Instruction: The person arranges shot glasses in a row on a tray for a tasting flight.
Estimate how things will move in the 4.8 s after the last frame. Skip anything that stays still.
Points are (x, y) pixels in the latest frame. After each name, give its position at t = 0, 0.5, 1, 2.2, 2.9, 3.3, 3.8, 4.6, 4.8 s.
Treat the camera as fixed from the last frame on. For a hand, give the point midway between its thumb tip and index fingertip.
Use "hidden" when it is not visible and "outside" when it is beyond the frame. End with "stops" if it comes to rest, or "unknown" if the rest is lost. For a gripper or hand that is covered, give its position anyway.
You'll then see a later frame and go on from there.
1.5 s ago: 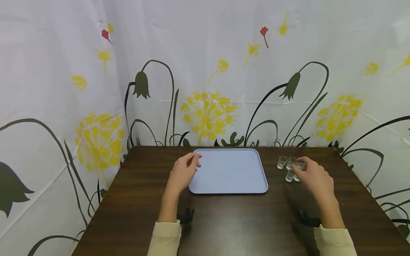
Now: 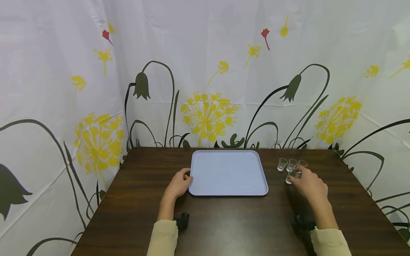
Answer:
clear shot glass: (291, 177) (289, 175) (287, 174) (263, 165) (242, 162) (232, 163) (220, 164) (207, 167) (206, 167)
right hand: (283, 173) (280, 173) (278, 173) (253, 161) (233, 158) (222, 160) (211, 161) (199, 165) (198, 164)

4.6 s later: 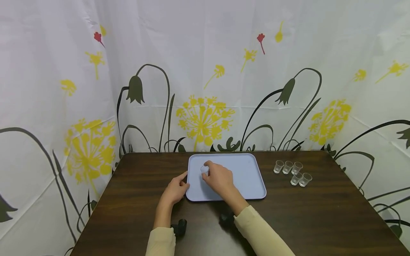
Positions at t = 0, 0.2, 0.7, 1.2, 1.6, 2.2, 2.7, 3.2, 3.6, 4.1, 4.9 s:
right hand: (196, 169) (195, 169) (194, 169) (198, 170) (211, 171) (237, 165) (263, 160) (279, 164) (288, 168) (288, 171) (283, 173)

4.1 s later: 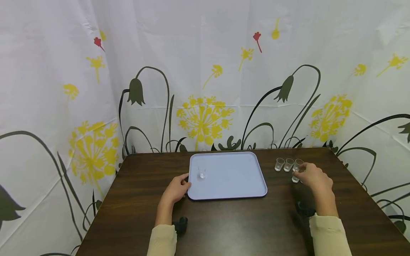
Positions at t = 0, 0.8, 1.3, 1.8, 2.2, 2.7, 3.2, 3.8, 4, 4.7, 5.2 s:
clear shot glass: (297, 176) (294, 174) (292, 174) (289, 172) (276, 168) (261, 164) (243, 167) (226, 167) (223, 169) (214, 171) (212, 171)
right hand: (288, 169) (284, 170) (282, 170) (280, 167) (267, 164) (250, 162) (233, 163) (217, 165) (214, 166) (205, 168) (203, 168)

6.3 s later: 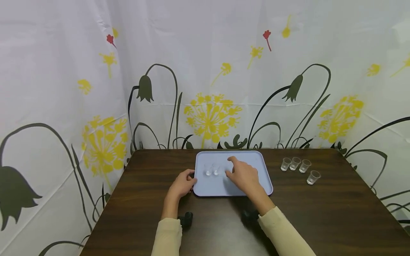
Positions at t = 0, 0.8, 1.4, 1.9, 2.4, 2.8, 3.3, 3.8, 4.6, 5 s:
clear shot glass: (313, 177) (313, 177) (313, 177) (313, 177) (313, 177) (313, 176) (313, 173) (300, 171) (276, 163) (266, 161)
right hand: (219, 165) (253, 164) (289, 161) (304, 164) (304, 170) (305, 171) (304, 169) (289, 166) (267, 160) (256, 160)

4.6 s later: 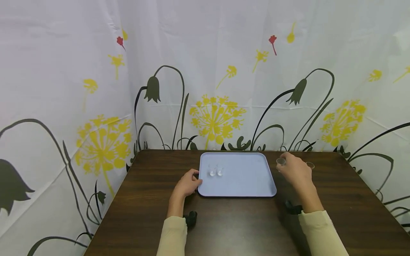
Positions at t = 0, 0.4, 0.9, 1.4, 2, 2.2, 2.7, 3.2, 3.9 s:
clear shot glass: (281, 164) (271, 162) (257, 163) (245, 166) (234, 169) (231, 169) stops
right hand: (271, 161) (260, 160) (248, 160) (236, 163) (226, 166) (224, 166) (223, 166) (224, 165) (249, 162)

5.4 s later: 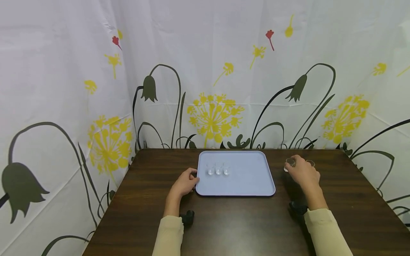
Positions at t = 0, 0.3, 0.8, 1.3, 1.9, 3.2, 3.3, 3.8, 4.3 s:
clear shot glass: (289, 164) (288, 164) (282, 166) (281, 164) (271, 163) (244, 166) (242, 167) (237, 168) (236, 168)
right hand: (280, 160) (278, 161) (272, 164) (272, 162) (260, 161) (235, 164) (233, 165) (228, 167) (228, 166)

